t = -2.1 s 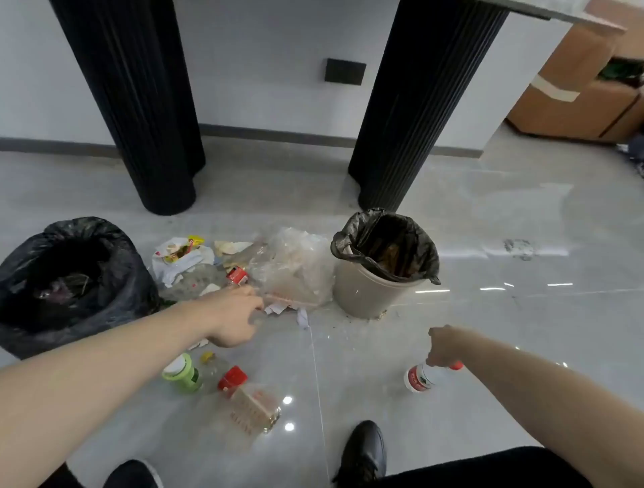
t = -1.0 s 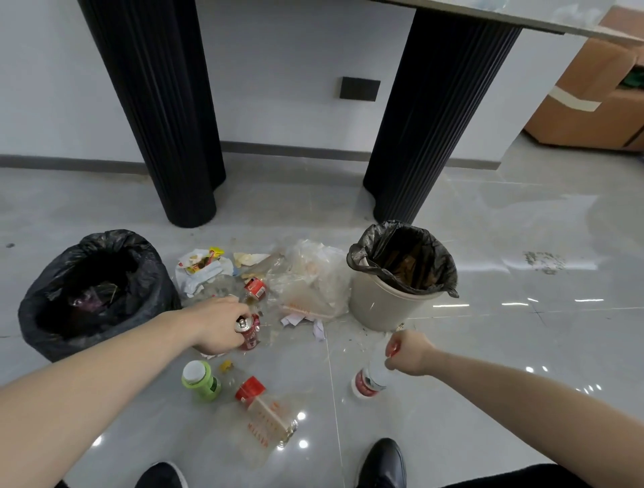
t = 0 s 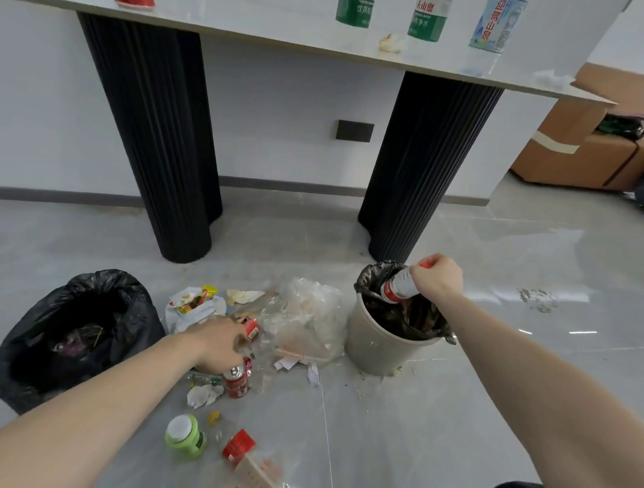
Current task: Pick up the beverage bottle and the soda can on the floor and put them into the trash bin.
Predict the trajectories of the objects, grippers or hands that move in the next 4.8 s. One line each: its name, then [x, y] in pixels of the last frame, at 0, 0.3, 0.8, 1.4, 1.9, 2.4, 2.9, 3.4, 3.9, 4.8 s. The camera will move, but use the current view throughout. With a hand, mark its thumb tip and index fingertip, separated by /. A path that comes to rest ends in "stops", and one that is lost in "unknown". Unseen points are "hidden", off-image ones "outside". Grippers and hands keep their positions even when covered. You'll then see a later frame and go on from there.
clear water bottle with red cap and red label: [404, 283] [410, 295] [423, 270] [400, 317] [398, 324] [395, 331] stops
red soda can: [236, 378] [236, 378] [236, 378] [236, 378] [236, 378] [236, 378] [247, 369] [318, 336] [397, 300] [388, 307]
lime green bottle with white cap: [186, 437] [186, 437] [186, 437] [186, 437] [186, 437] [186, 437] [206, 407] [254, 332] [287, 321] [380, 278]
left hand: [243, 355]/[248, 335] [259, 336]/[271, 322] [377, 308]/[378, 310] [335, 332]/[348, 324] [189, 356]/[196, 350] [179, 446]/[183, 388] [198, 418]/[199, 396] [258, 324]/[245, 307] [292, 315]/[283, 298] [390, 266]/[376, 252]
right hand: [417, 269]/[418, 267] [424, 269]/[426, 274] [442, 252]/[442, 255] [404, 320]/[401, 320] [337, 285]/[331, 277] [244, 395]/[224, 357] [243, 381]/[242, 360] [354, 279]/[365, 256] [401, 304]/[412, 282] [426, 334]/[432, 319]

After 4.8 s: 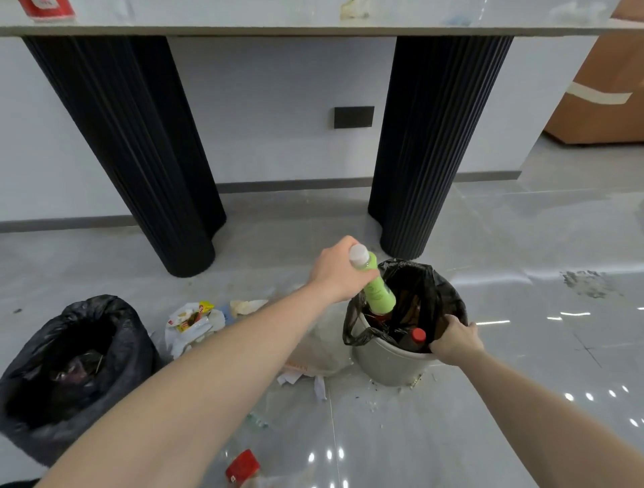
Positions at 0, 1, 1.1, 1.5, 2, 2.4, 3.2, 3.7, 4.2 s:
lime green bottle with white cap: [374, 284] [377, 326] stops
cola bottle with yellow cap and red label: [243, 469] [243, 469] [243, 469] [243, 469] [257, 469] [258, 437] [204, 309] [119, 134] [112, 18]
left hand: [378, 271]/[362, 256] [238, 386]/[242, 374] [197, 448]/[198, 432] [232, 480]/[228, 450] [257, 466]/[260, 439] [253, 433]/[273, 417] [184, 305]/[211, 263] [115, 118]/[126, 64] outside
right hand: [436, 343]/[445, 323] [357, 339]/[361, 305] [322, 358]/[316, 327] [282, 438]/[274, 406] [304, 431]/[297, 405] [306, 419]/[302, 396] [302, 326]/[303, 288] [248, 82]/[252, 32] outside

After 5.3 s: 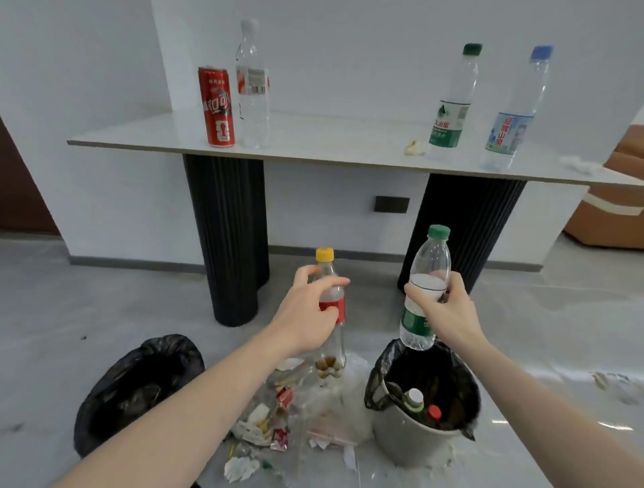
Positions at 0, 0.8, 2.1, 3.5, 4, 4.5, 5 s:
cola bottle with yellow cap and red label: [329, 314] [367, 346] [417, 407] stops
water bottle with green cap and green label: [426, 291] [436, 390] [454, 406] stops
red soda can: [216, 107] [216, 107] [216, 107] [216, 107] [216, 107] [226, 112] [265, 177]
clear water bottle with white cap: [253, 87] [253, 87] [253, 87] [253, 87] [253, 87] [258, 84] [311, 177]
left hand: [329, 306]/[348, 279] [364, 339]/[385, 313] [405, 369]/[408, 346] [222, 144]/[211, 114] [225, 120]/[195, 101] [234, 117]/[212, 104] [275, 188]/[257, 162]
right hand: [409, 288]/[428, 277] [439, 380]/[453, 357] [452, 425]/[448, 406] [297, 145]/[311, 116] [240, 108]/[279, 87] [241, 106]/[268, 94] [290, 190]/[315, 170]

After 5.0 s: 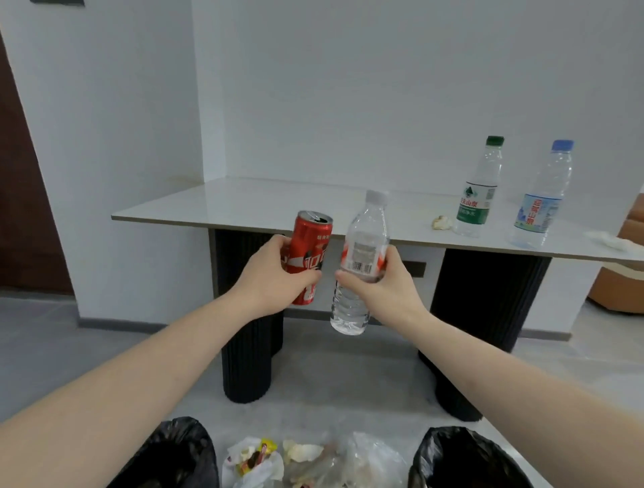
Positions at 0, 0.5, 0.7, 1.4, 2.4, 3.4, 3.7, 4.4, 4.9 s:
red soda can: [307, 258] [392, 424] [402, 444] [404, 444] [440, 460] [479, 470] outside stops
clear water bottle with white cap: [361, 264] [472, 445] [488, 461] [482, 481] outside outside stops
left hand: [321, 272]/[302, 245] [407, 451]/[389, 413] [415, 467]/[401, 433] [414, 460]/[397, 409] [445, 476]/[435, 434] [465, 487]/[466, 447] outside/[463, 461] [438, 304]/[446, 280] [473, 232]/[459, 197]
right hand: [338, 275]/[360, 254] [459, 434]/[483, 413] [475, 455]/[494, 436] [484, 487]/[478, 480] outside outside outside [522, 322]/[508, 308] [527, 221]/[564, 192]

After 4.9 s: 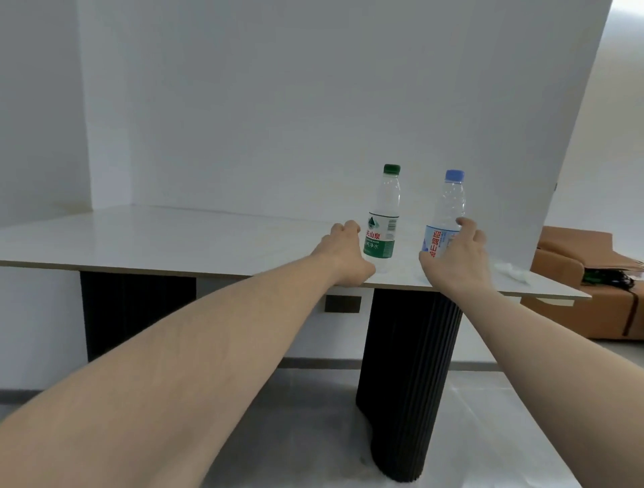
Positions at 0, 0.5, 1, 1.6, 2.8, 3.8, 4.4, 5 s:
water bottle with green cap and green label: [382, 221] [383, 220] [388, 221] [268, 455] outside outside outside outside
water bottle with blue cap and blue label: [444, 224] [428, 223] [424, 223] [409, 453] outside outside outside outside
left hand: [369, 267]/[356, 228] [399, 234]/[366, 211] [410, 238]/[384, 221] outside/[270, 456] outside/[277, 483] outside/[276, 479] outside/[279, 485] outside
right hand: [424, 255]/[458, 223] [411, 242]/[429, 247] [403, 243]/[423, 252] outside/[402, 461] outside outside outside outside

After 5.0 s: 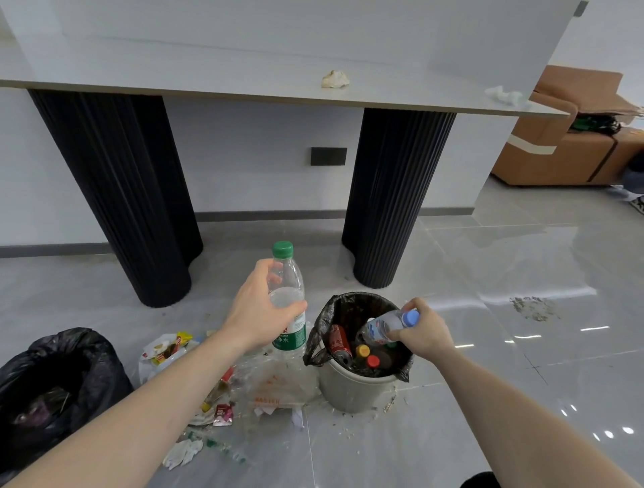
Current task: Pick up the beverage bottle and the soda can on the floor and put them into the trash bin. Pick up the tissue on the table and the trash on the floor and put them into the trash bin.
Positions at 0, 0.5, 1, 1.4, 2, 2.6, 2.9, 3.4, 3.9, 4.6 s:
water bottle with green cap and green label: [287, 304] [330, 286] [355, 298] [364, 313] [360, 321] [354, 325] [351, 323] [342, 315] [342, 315] hidden
water bottle with blue cap and blue label: [386, 328] [392, 343] [389, 348] [389, 347] [388, 349] [386, 349] [388, 350] [391, 351] hidden hidden
left hand: [304, 300]/[282, 264] [343, 280]/[328, 251] [366, 292]/[356, 278] [374, 301]/[349, 293] [354, 317]/[345, 299] [350, 321]/[331, 301] [331, 312]/[322, 287] [298, 212]/[302, 185] [330, 83]/[328, 67] [326, 90]/[333, 97]
right hand: [391, 334]/[404, 316] [384, 341]/[407, 330] [383, 349]/[404, 330] [380, 344]/[404, 331] [380, 342]/[399, 329] [385, 339]/[394, 330] [383, 337]/[395, 326] [381, 228]/[389, 210] [439, 93]/[448, 70] [472, 105]/[497, 104]

